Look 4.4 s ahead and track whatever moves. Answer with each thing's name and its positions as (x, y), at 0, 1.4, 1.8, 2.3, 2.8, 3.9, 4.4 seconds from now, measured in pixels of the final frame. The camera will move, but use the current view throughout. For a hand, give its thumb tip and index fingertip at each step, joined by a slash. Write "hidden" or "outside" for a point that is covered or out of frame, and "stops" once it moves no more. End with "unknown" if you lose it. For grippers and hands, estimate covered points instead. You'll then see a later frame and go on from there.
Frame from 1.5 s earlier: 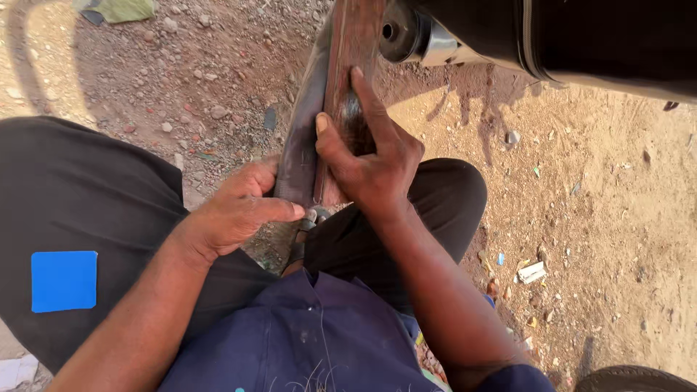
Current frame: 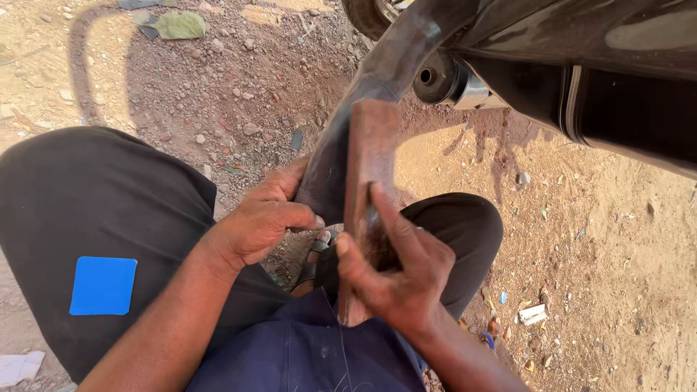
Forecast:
wooden sanding block: (366, 209) (377, 104) (370, 104) (379, 83) (403, 109) (371, 103) (400, 85)
black rubber inner tube: (376, 76) (342, 144) (330, 178) (330, 144) (358, 93) (310, 188) (347, 108)
left hand: (314, 223)/(338, 161) (327, 226)/(326, 162) (321, 227)/(325, 165) (317, 219)/(327, 152) (308, 212)/(313, 134) (313, 216)/(321, 149) (306, 207)/(308, 139)
right hand: (358, 195)/(398, 145) (364, 123)/(405, 88) (352, 124)/(390, 84) (360, 96)/(405, 57) (376, 121)/(419, 85) (340, 113)/(388, 72) (377, 92)/(430, 61)

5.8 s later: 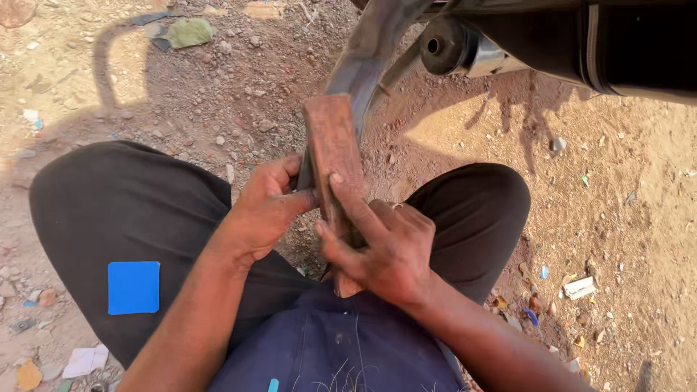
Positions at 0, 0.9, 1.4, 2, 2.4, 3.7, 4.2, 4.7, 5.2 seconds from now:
wooden sanding block: (339, 192) (371, 126) (399, 68) (419, 110) (402, 126) (404, 182) (353, 215) outside (122, 389)
black rubber inner tube: (357, 74) (403, 63) (366, 107) (363, 72) (357, 74) (341, 51) stops
blue square repair patch: (133, 287) (133, 287) (133, 287) (133, 287) (133, 287) (133, 287) (133, 287) (127, 284) (333, 121)
left hand: (327, 198)/(334, 171) (335, 218)/(356, 191) (329, 222)/(356, 188) (320, 205)/(342, 153) (321, 203)/(341, 150) (300, 176)/(277, 125) (141, 258)/(105, 184) outside (149, 329)/(69, 314)
right hand: (333, 189)/(354, 136) (354, 152)/(383, 101) (384, 86)/(425, 43) (381, 145)/(419, 94) (377, 146)/(411, 97) (395, 196)/(418, 162) (373, 225)/(341, 178) (146, 275)/(157, 244) (340, 106)/(337, 94)

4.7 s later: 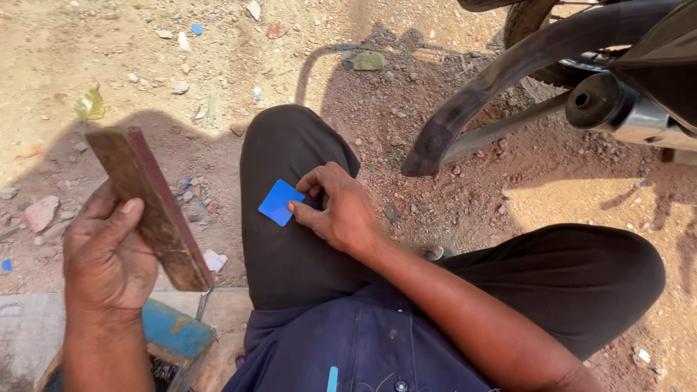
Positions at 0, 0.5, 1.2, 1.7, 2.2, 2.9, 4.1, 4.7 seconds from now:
wooden sanding block: (150, 209) (231, 293) (230, 322) (232, 328) (233, 329) (236, 327) (238, 318) (238, 318)
blue square repair patch: (281, 203) (462, 146) (447, 147) (432, 144) (431, 140) (430, 140) (439, 145) (450, 148)
left hand: (134, 205)/(134, 169) (262, 262)/(223, 228) (263, 300)/(210, 280) (264, 305)/(215, 289) (265, 306)/(214, 285) (266, 306)/(218, 302) (152, 291)/(161, 299) (110, 348)/(105, 357)
right hand: (290, 206)/(303, 190) (472, 136)/(472, 128) (446, 133)/(448, 123) (436, 133)/(441, 121) (433, 125)/(438, 114) (433, 120)/(436, 112) (435, 118)/(436, 109) (441, 129)/(440, 120)

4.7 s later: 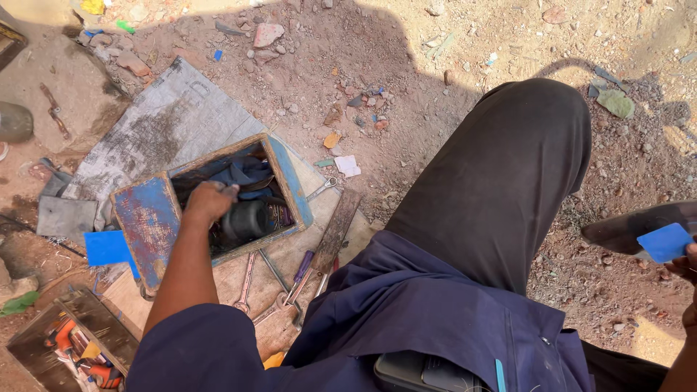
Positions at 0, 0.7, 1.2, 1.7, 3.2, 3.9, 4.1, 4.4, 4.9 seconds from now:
black rubber inner tube: (664, 216) (664, 216) (664, 216) (664, 216) (664, 216) (664, 216) (664, 216) (664, 216) outside
blue square repair patch: (665, 243) (659, 244) outside outside outside stops
yellow and red glue tube: hidden hidden hidden hidden (625, 308) (650, 309) (643, 305) (668, 305) outside
left hand: (248, 175)/(233, 178) (209, 193)/(177, 184) unknown
right hand: (674, 220)/(675, 211) (679, 216)/(686, 206) outside outside (625, 317)/(619, 298) (640, 315)/(638, 295) (656, 321)/(651, 300) (685, 321)/(678, 298) outside

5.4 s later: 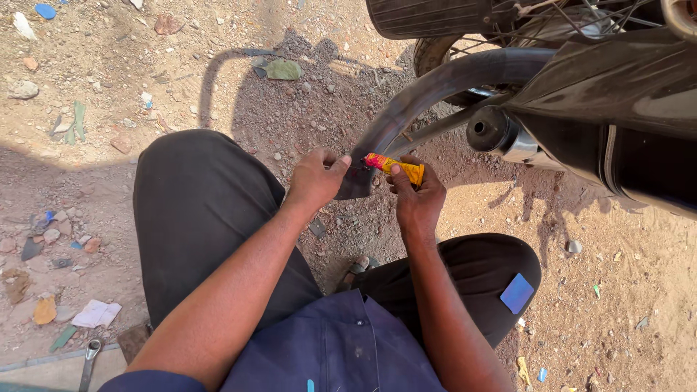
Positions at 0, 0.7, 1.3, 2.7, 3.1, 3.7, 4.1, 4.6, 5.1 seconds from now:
black rubber inner tube: (416, 96) (417, 92) (400, 107) (400, 107) (400, 107) (406, 100) (423, 104) (415, 109) (426, 107)
yellow and red glue tube: (394, 168) (404, 172) (397, 181) outside hidden hidden hidden hidden hidden
left hand: (362, 142)/(347, 151) (360, 143)/(352, 145) (376, 160)/(366, 154) outside (244, 133)/(232, 120) (353, 196)/(360, 171) (390, 223)/(381, 181) (370, 215)/(366, 182) (368, 218)/(368, 181)
right hand: (390, 157)/(398, 147) (404, 169)/(410, 158) (408, 176)/(401, 166) unknown

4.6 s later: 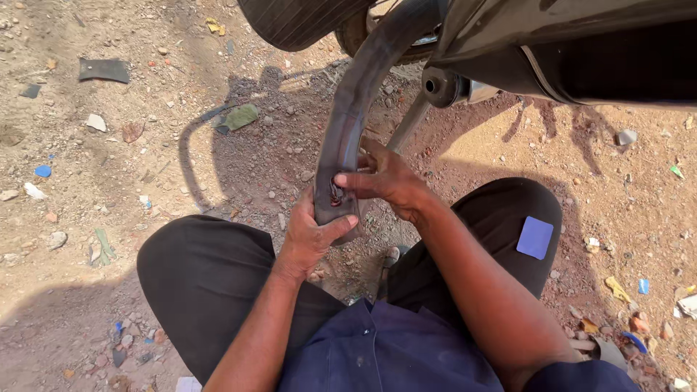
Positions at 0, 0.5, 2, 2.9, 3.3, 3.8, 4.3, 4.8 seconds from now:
black rubber inner tube: (353, 100) (361, 93) (371, 133) (371, 140) stops
left hand: (355, 221)/(343, 188) (354, 224)/(344, 187) (351, 247)/(340, 200) stops
right hand: (342, 190)/(343, 154) (333, 188)/(338, 155) (329, 209)/(339, 184) (334, 214)/(342, 194) (329, 224)/(339, 198) (329, 218)/(339, 194) (333, 218)/(341, 198) (331, 231)/(334, 212)

